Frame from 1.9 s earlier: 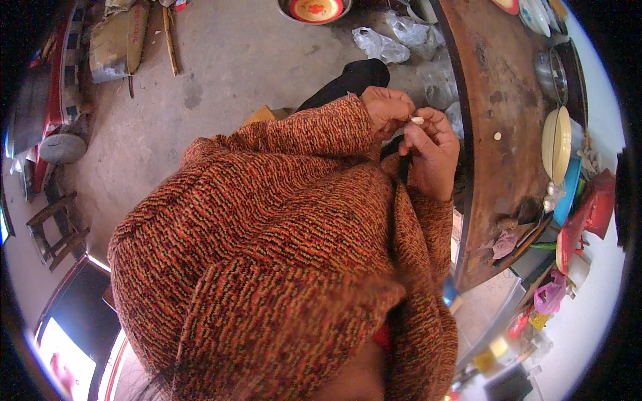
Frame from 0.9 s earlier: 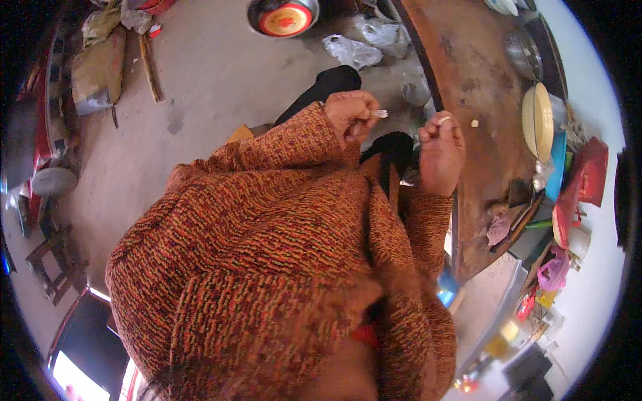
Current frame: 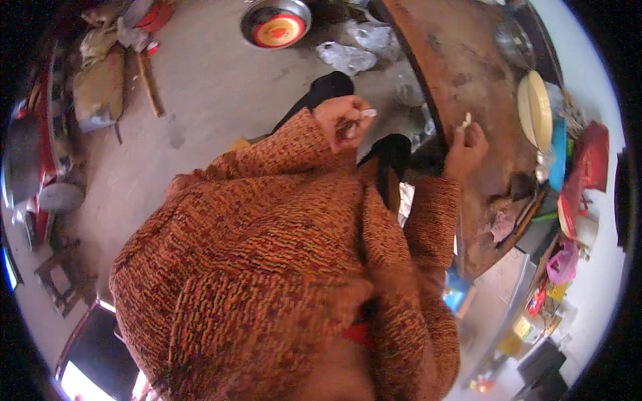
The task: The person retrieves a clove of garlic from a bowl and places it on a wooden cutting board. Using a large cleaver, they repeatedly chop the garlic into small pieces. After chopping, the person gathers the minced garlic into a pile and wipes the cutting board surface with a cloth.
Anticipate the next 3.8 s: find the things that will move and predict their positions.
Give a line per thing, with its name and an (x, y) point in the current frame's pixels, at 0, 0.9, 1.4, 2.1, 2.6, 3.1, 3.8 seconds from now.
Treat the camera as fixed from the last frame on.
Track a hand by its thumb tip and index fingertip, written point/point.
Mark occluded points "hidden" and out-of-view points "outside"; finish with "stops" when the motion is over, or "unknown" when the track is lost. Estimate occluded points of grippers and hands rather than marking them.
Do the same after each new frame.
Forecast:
papery garlic peel: (369, 112) (333, 112) (317, 113) (317, 113) (317, 113) (317, 113) hidden
left hand: (353, 121)/(361, 126) (353, 105)/(350, 103) (279, 105)/(283, 100) (127, 23)/(129, 19) (221, 65)/(216, 60) (349, 54)/(348, 43) (451, 135)/(454, 121)
right hand: (460, 130)/(475, 125) (474, 144)/(477, 143) (472, 140)/(472, 137) (470, 144)/(475, 142) (466, 149)/(472, 145) (465, 188)/(474, 186) (457, 185)/(468, 185)

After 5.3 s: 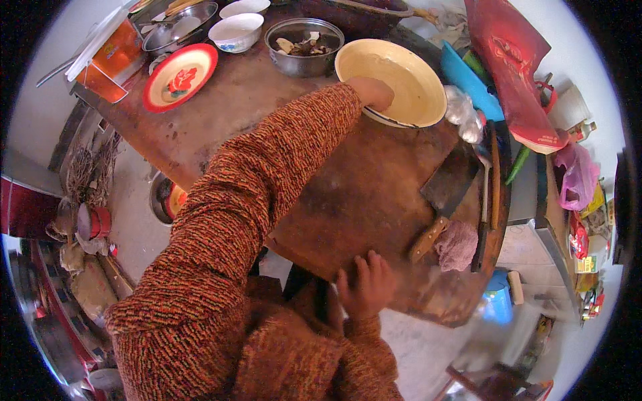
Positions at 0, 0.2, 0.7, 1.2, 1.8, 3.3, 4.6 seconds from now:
left hand: (376, 104)/(379, 105) (366, 97)/(368, 94) (367, 108)/(370, 107) (362, 99)/(363, 94) (362, 102)/(362, 97) (378, 112)/(367, 102) (367, 102)/(369, 100)

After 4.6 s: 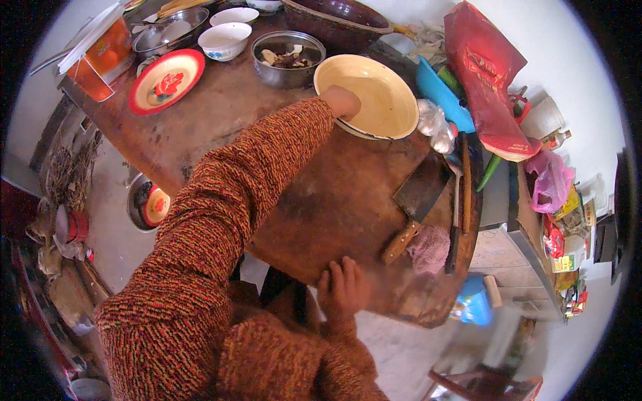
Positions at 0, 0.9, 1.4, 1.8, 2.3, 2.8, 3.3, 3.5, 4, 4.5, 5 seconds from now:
large cleaver with wooden handle: (421, 189) (421, 189) (421, 189) (421, 193) (402, 216) (398, 229) (299, 228) (295, 233) (283, 239) (285, 241) (289, 241)
peeled garlic clove: hidden hidden (280, 216) (284, 210) (290, 204) (288, 212) (289, 212) (291, 211) (292, 211) (293, 210) hidden
left hand: (341, 113)/(343, 112) (287, 202)/(293, 199) (291, 221)/(281, 196) (290, 215)/(288, 201) (290, 211)/(290, 198) (288, 216)/(288, 207) (291, 218)/(284, 204) (290, 218)/(286, 202) (289, 219)/(290, 210) (289, 217)/(289, 207) (289, 215)/(287, 205)
right hand: (328, 272)/(335, 262) (331, 266)/(338, 257) (404, 230)/(416, 227) (406, 224)/(425, 216) (400, 260)/(403, 250) (362, 315)/(398, 286) (319, 301)/(338, 265) (319, 299)/(332, 263) (313, 304)/(315, 266) (314, 308)/(321, 269) (315, 304)/(323, 266)

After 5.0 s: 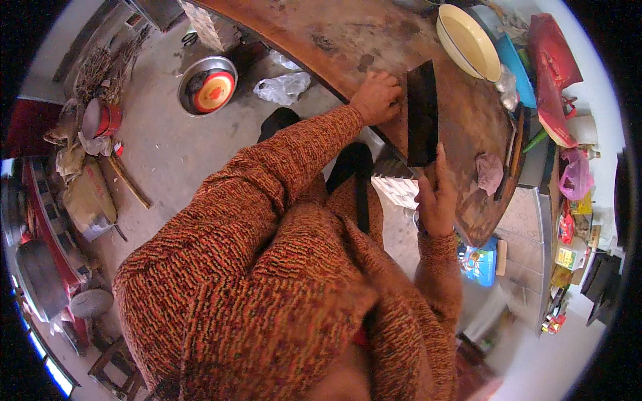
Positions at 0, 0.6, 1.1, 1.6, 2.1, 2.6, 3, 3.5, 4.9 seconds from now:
large cleaver with wooden handle: (422, 115) (417, 117) (410, 117) (411, 115) (412, 116) (419, 116) (416, 111) (406, 113) (416, 112)
right hand: (423, 178)/(441, 144) (418, 180)/(436, 145) (411, 182)/(429, 146) (414, 182)/(431, 145) (415, 183)/(433, 145) (417, 178)/(436, 147) (417, 179)/(436, 144) (411, 178)/(425, 143) (418, 180)/(435, 141)

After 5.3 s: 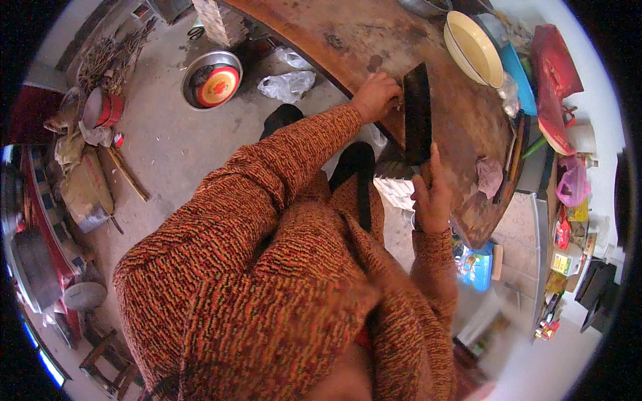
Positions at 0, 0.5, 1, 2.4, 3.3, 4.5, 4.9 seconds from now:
left hand: (395, 102)/(398, 99) (393, 103)/(398, 99) (391, 103)/(398, 99) (391, 105)/(397, 100) (394, 107)/(399, 103) (386, 104)/(397, 99) (395, 93)/(392, 52)
right hand: (418, 180)/(434, 145) (417, 183)/(433, 149) (417, 180)/(431, 144) (415, 175)/(430, 141) (419, 176)/(438, 142) (412, 177)/(429, 141) (435, 179)/(444, 149)

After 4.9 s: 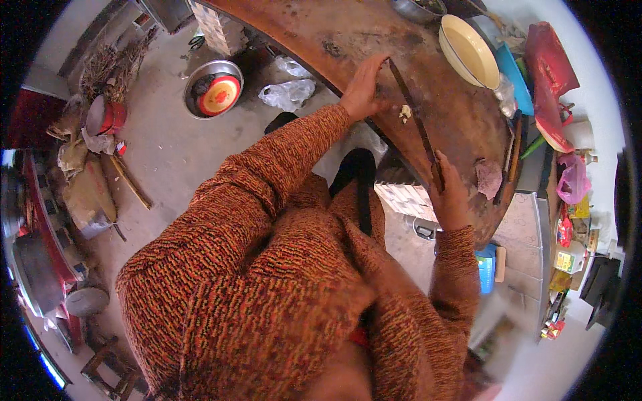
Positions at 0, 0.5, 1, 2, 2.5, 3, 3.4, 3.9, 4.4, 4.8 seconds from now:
large cleaver with wooden handle: (412, 112) (420, 119) (423, 116) (426, 115) (425, 118) (421, 120) (420, 122) (422, 115) (422, 119) (421, 125)
left hand: (392, 98)/(387, 57) (391, 97)/(380, 84) stops
right hand: (434, 180)/(441, 150) (463, 166)/(467, 150) (474, 169)/(484, 156) (470, 155)/(481, 142) (469, 162)/(482, 151) (464, 171)/(479, 159) (463, 176)/(474, 164) (470, 165)/(480, 151) (464, 168)/(474, 152) (461, 181)/(471, 167)

